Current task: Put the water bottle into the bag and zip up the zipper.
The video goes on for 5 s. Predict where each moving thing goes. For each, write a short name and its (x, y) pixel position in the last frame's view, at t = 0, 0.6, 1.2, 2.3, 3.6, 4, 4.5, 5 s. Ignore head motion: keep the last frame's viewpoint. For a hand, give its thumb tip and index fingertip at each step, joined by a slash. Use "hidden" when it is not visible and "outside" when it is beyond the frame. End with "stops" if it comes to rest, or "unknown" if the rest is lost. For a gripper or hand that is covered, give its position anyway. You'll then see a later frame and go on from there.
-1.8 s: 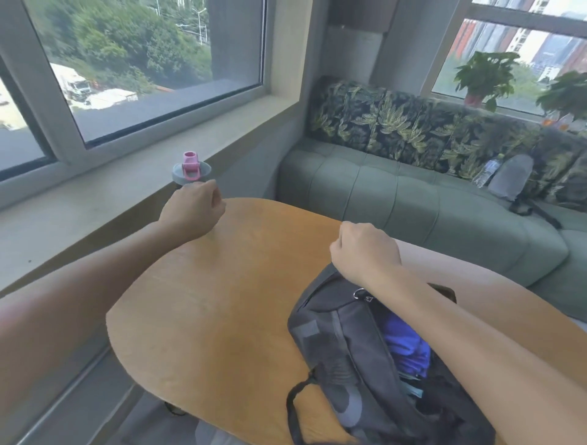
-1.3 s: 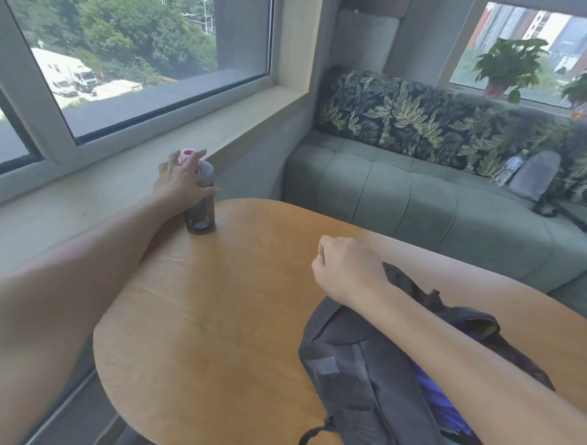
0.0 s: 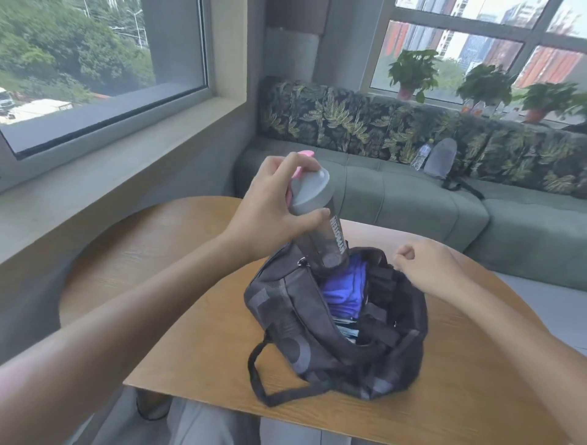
shaker bottle with gray lid and pink cap: (318, 220) (381, 271) (378, 273) (431, 248) (513, 265) (489, 280) (472, 298) (454, 305)
black duffel bag: (337, 321) (333, 323) (334, 317) (329, 305) (329, 305) (330, 302) (328, 293) (339, 305)
left hand: (326, 215)/(316, 175) (397, 268)/(397, 232) (391, 268)/(391, 234) (451, 242)/(458, 195) (539, 249)/(480, 211) (515, 267)/(469, 226) (503, 311)/(456, 262) (439, 267)/(424, 269)
right hand: (401, 258)/(397, 268) (377, 317)/(399, 327) (406, 305)/(408, 297) (467, 285)/(468, 277) (467, 358)/(441, 311) (480, 341)/(457, 327) (477, 341)/(466, 336) (445, 327)/(468, 277)

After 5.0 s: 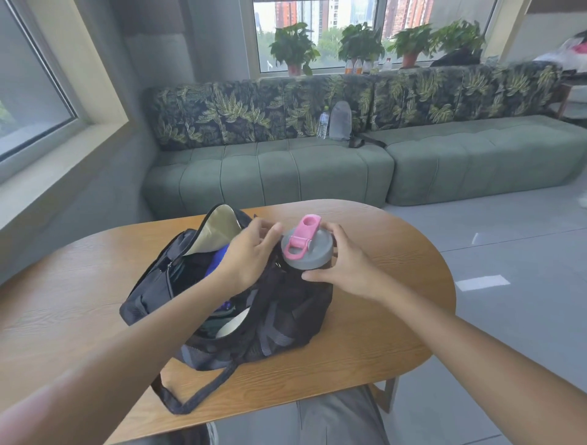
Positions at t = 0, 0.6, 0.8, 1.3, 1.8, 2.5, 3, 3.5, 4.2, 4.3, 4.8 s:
shaker bottle with gray lid and pink cap: (307, 255) (311, 251) (307, 255) (300, 259) (255, 255) stops
black duffel bag: (229, 294) (228, 292) (227, 288) (224, 293) (209, 300) (211, 306) (204, 303) (202, 304) (205, 305) stops
left hand: (280, 227)/(276, 233) (269, 246)/(270, 255) (264, 235)/(262, 244) (255, 244)/(263, 257) (150, 243)/(160, 254) (157, 261)/(158, 265) (137, 254)/(140, 262) (130, 255)/(134, 263) (126, 257)/(132, 265) (125, 255)/(130, 264) (118, 255)/(123, 261)
right hand: (303, 278)/(316, 225) (309, 273)/(316, 219) (307, 279)/(308, 226) (312, 285)/(317, 222) (243, 247)/(221, 234) (175, 251)/(170, 259) (140, 261)/(152, 255) (139, 258)/(152, 253) (177, 264)/(177, 243) (179, 263)/(181, 243) (159, 253)/(158, 241)

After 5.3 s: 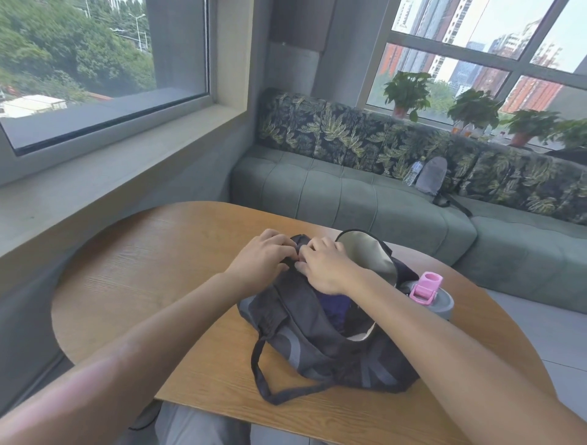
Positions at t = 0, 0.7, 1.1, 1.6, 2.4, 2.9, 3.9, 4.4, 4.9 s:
black duffel bag: (326, 319) (326, 319) (325, 320) (326, 319) (328, 316) (342, 319) (342, 314) (346, 318) (337, 311)
left hand: (285, 265)/(294, 258) (282, 260)/(285, 258) (276, 255)/(279, 257) (271, 254)/(273, 256) (257, 250)/(259, 253) (325, 263)/(325, 255) (331, 270)/(324, 270) (331, 258)/(318, 265) (312, 249)/(301, 261)
right hand: (297, 260)/(302, 257) (301, 276)/(304, 263) (308, 265)/(309, 273) (294, 259)/(309, 278) (319, 269)/(333, 281) (373, 281)/(379, 296) (440, 301)/(468, 319) (430, 285)/(438, 287) (356, 260)/(360, 270)

